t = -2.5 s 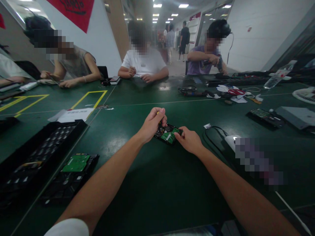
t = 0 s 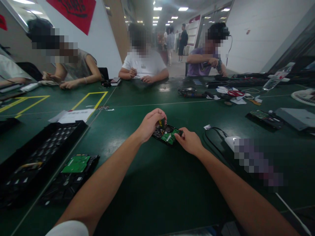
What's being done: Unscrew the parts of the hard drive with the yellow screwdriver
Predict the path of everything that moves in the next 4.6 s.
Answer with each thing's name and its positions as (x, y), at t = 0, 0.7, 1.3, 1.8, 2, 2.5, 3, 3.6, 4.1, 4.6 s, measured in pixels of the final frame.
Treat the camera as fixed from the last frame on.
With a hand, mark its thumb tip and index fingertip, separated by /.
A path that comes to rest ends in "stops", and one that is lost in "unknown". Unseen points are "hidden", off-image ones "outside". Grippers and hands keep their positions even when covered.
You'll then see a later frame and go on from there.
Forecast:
left hand: (165, 115)/(164, 116) (165, 114)/(165, 116) (165, 110)/(165, 114) (168, 112)/(169, 116) (166, 111)/(169, 114) (166, 111)/(165, 114) (170, 114)/(172, 117) (166, 112)/(167, 113) (164, 110)/(165, 115) (169, 114)/(166, 117)

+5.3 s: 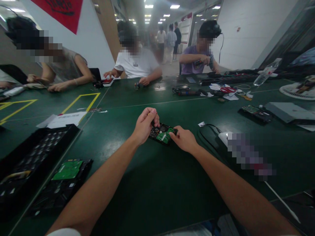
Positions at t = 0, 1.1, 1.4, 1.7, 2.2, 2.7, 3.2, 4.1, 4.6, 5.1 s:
yellow and black screwdriver: (153, 121) (156, 121) (158, 122) (156, 120) (155, 120) (158, 122) (160, 123) (156, 122) stops
left hand: (155, 110)/(155, 115) (160, 114)/(160, 117) (160, 113)/(158, 118) (159, 112)/(158, 116) (155, 108)/(159, 116) (161, 113)/(160, 117) (162, 114)/(167, 119) (159, 112)/(160, 116) stops
right hand: (171, 133)/(174, 130) (171, 133)/(173, 130) (171, 133)/(174, 130) (171, 133)/(173, 130) (171, 133)/(173, 130) (171, 133)/(173, 130) (184, 121)/(183, 124) (186, 123)/(185, 124) (186, 122)/(185, 123) (187, 119)/(186, 120)

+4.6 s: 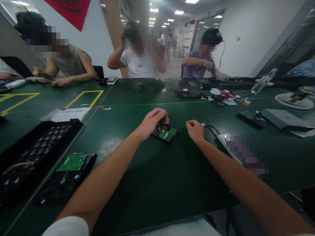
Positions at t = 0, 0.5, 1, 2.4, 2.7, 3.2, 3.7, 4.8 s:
yellow and black screwdriver: (162, 120) (163, 121) (163, 121) (163, 120) (160, 117) (158, 113) (162, 117) (164, 119)
right hand: (188, 123)/(187, 124) (189, 120)/(188, 121) (192, 110)/(191, 111) (183, 125)/(181, 125) (175, 131)/(172, 129) (170, 136)/(170, 131) (165, 144)/(167, 131) (165, 142)/(167, 131)

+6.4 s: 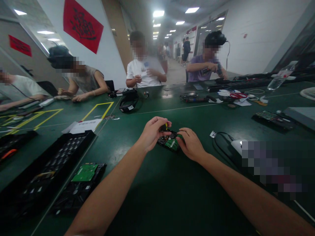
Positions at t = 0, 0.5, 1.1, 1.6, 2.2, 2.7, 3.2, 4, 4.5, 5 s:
right hand: (179, 138)/(177, 134) (171, 152)/(175, 132) stops

